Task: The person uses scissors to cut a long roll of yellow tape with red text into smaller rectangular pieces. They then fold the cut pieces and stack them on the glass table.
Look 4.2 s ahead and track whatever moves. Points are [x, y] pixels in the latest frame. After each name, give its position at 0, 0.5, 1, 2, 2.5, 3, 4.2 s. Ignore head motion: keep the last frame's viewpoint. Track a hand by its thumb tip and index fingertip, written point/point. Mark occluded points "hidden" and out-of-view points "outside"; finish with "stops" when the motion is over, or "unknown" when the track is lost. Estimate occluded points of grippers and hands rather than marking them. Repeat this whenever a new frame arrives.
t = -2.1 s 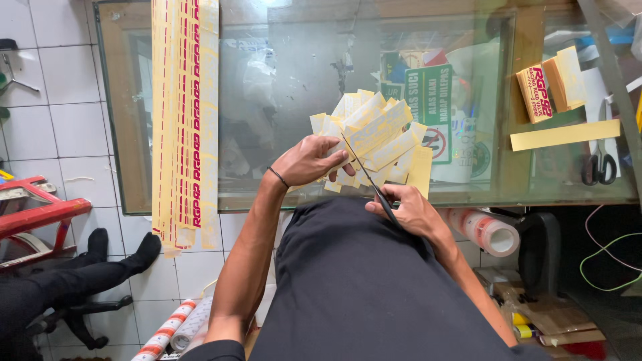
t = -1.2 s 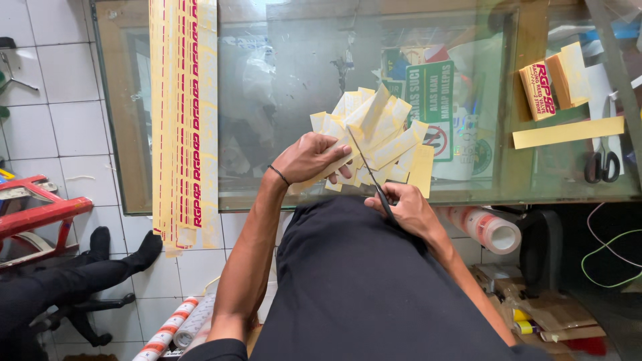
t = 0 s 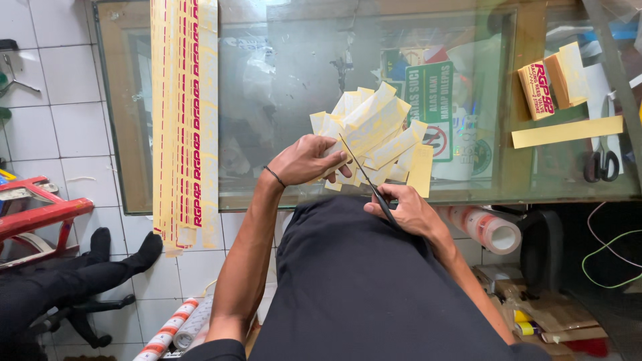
black-handled scissors: [370, 185] [369, 185] [371, 183] [391, 169] [386, 168] [394, 156] [402, 171]
pale yellow sticker strip: [346, 142] [345, 143] [330, 158] hidden hidden hidden hidden
pale yellow sticker strip: [209, 125] [209, 125] [209, 125] [220, 98] [163, 98] [255, 146] [335, 161]
left hand: [349, 156]/[350, 175] [349, 159]/[351, 177] [346, 153]/[351, 170] [223, 118]/[222, 124] [169, 112]/[187, 102] [230, 148]/[225, 123] [350, 149]/[356, 137]
right hand: [365, 208]/[375, 209] [364, 206]/[376, 211] [362, 202]/[376, 210] [380, 190]/[384, 201] [371, 190]/[375, 195] [352, 177]/[365, 163] [376, 186]/[379, 184]

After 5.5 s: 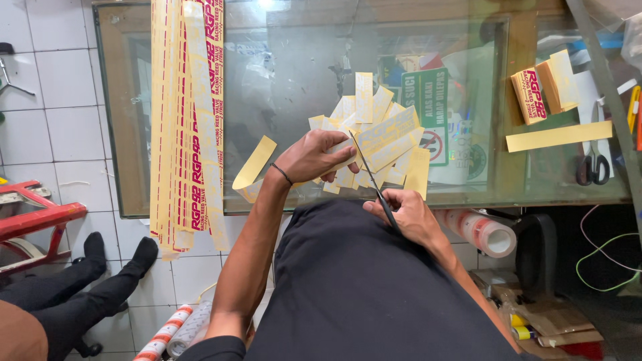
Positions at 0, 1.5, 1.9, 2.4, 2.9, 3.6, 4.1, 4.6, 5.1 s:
black-handled scissors: [376, 188] [385, 182] [372, 189] [371, 188] [374, 185] [447, 146] [375, 192] [371, 188] [376, 182]
pale yellow sticker strip: [326, 152] [331, 145] [336, 149] [335, 150] [335, 152] [340, 163] [344, 149] [339, 152] [339, 155]
left hand: [354, 149]/[358, 164] [340, 143]/[347, 150] [351, 154]/[352, 173] [350, 153]/[352, 172] [348, 157]/[355, 171] [341, 168]/[339, 183] [350, 156]/[351, 175] [348, 160]/[352, 178] [344, 165]/[357, 175]
right hand: [366, 208]/[379, 217] [370, 203]/[375, 201] [363, 210]/[374, 214] [363, 207]/[375, 215] [363, 205]/[373, 208] [417, 144]/[418, 151] [365, 219]/[373, 216] [363, 211]/[375, 217] [363, 207]/[371, 206]

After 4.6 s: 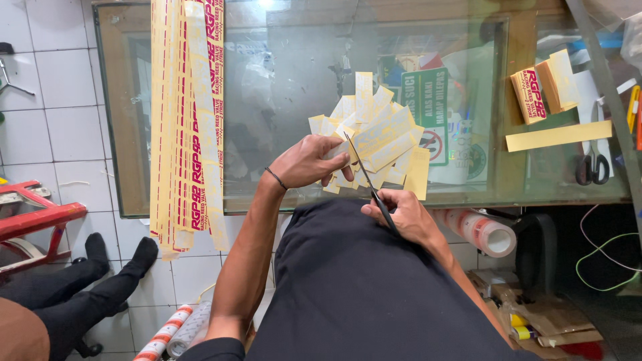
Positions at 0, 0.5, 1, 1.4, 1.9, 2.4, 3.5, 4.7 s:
black-handled scissors: [371, 188] [377, 182] [457, 149] [374, 192] [369, 189] [372, 187] [385, 175] [434, 143]
pale yellow sticker strip: [206, 128] [206, 128] [206, 128] [206, 128] [206, 128] [206, 128] [194, 117] [267, 172]
left hand: [349, 159]/[352, 177] [344, 164]/[357, 174] [346, 162]/[345, 179] [348, 153]/[347, 173] [348, 158]/[347, 178] [354, 156]/[354, 176] [209, 139]/[187, 127] [247, 179]/[234, 159]
right hand: [364, 210]/[376, 216] [364, 206]/[371, 206] [428, 147]/[428, 151] [366, 221]/[372, 215] [363, 212]/[374, 217] [364, 208]/[375, 213] [372, 193]/[378, 205] [386, 141]/[395, 143]

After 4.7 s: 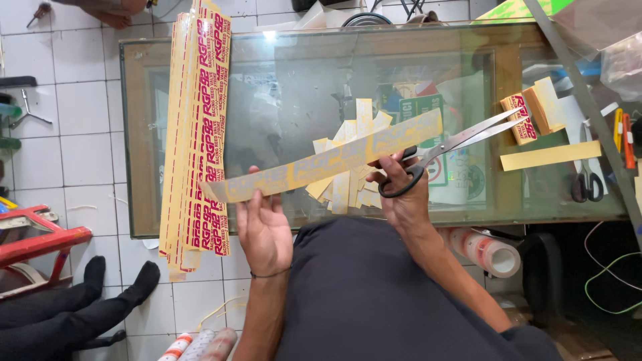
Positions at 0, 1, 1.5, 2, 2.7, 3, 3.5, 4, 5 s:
black-handled scissors: [427, 158] [395, 202] [377, 203] [378, 205] [407, 176] [452, 162] [378, 207] [377, 207] [455, 163]
pale yellow sticker strip: [276, 179] [353, 163] [352, 163] [347, 162] [350, 204] [354, 183] [350, 160] [342, 163] [354, 180]
left hand: [255, 194]/[243, 176] [361, 163]/[356, 182] [362, 174]/[360, 192] [361, 174]/[358, 192] [370, 199]/[364, 213] [354, 187]/[359, 201] [360, 174]/[359, 190] [360, 176]/[361, 193] [355, 189]/[357, 203]
right hand: [383, 158]/[391, 159] [385, 230]/[388, 221] [368, 224]/[379, 228] [369, 224]/[381, 231] [376, 194]/[386, 183] [418, 168]/[421, 171] [372, 235]/[379, 230] [372, 231]/[383, 236] [422, 163]/[426, 166]

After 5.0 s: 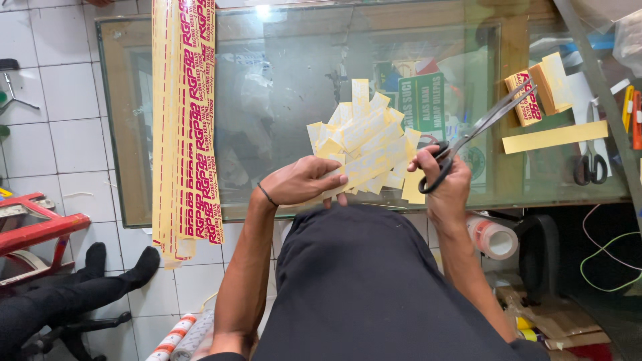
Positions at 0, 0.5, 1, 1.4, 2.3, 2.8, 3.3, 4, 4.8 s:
black-handled scissors: [454, 150] [373, 201] [369, 195] [368, 195] [394, 192] [367, 198] [365, 196] [399, 174] [446, 142]
pale yellow sticker strip: [342, 178] [342, 161] [336, 159] [331, 161] [346, 149] [345, 161] [342, 162] [314, 158] hidden
left hand: [348, 179]/[350, 194] [350, 167]/[351, 186] [346, 166]/[351, 185] [344, 169]/[353, 183] [343, 161]/[353, 175] [350, 168]/[349, 188] [349, 168]/[350, 187] [326, 140]/[328, 156] [366, 149]/[340, 120]
right hand: [419, 150]/[423, 153] [365, 232]/[372, 223] [363, 219]/[373, 223] [361, 216]/[370, 219] [380, 219]/[382, 211] [360, 223]/[369, 225] [358, 220]/[370, 225] [378, 188]/[390, 188] [401, 163]/[411, 152]

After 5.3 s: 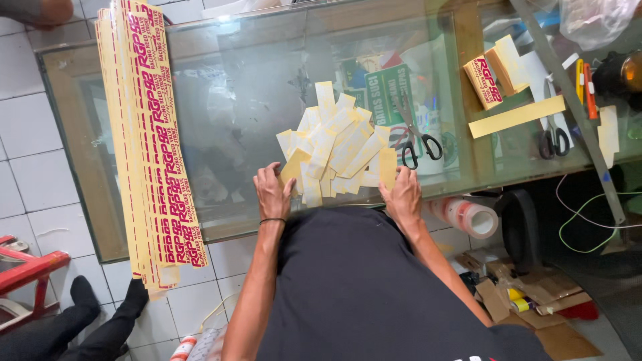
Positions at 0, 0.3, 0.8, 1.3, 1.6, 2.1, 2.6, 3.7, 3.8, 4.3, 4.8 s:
pile of cut sticker pieces: [334, 144] [334, 144] [334, 144] [334, 144] [334, 144] [334, 144] [334, 144] [328, 149] [328, 149] [323, 143] [330, 129]
left hand: [294, 181]/[279, 166] [283, 180]/[277, 179] [324, 167]/[322, 157] [319, 191]/[299, 178] [314, 193]/[295, 178] [299, 182]/[280, 164] [305, 182]/[289, 157] [317, 174]/[302, 149] [318, 174]/[307, 146] [308, 169]/[303, 152] [289, 166]/[293, 160]
right hand: [382, 185]/[399, 171] [385, 184]/[400, 171] [385, 185]/[400, 174] [388, 185]/[402, 175] [387, 187]/[401, 177] [389, 187]/[397, 172] [396, 167]/[400, 159] [351, 156]/[318, 130] [347, 150]/[323, 129] [347, 135]/[346, 130] [346, 130]/[348, 121]

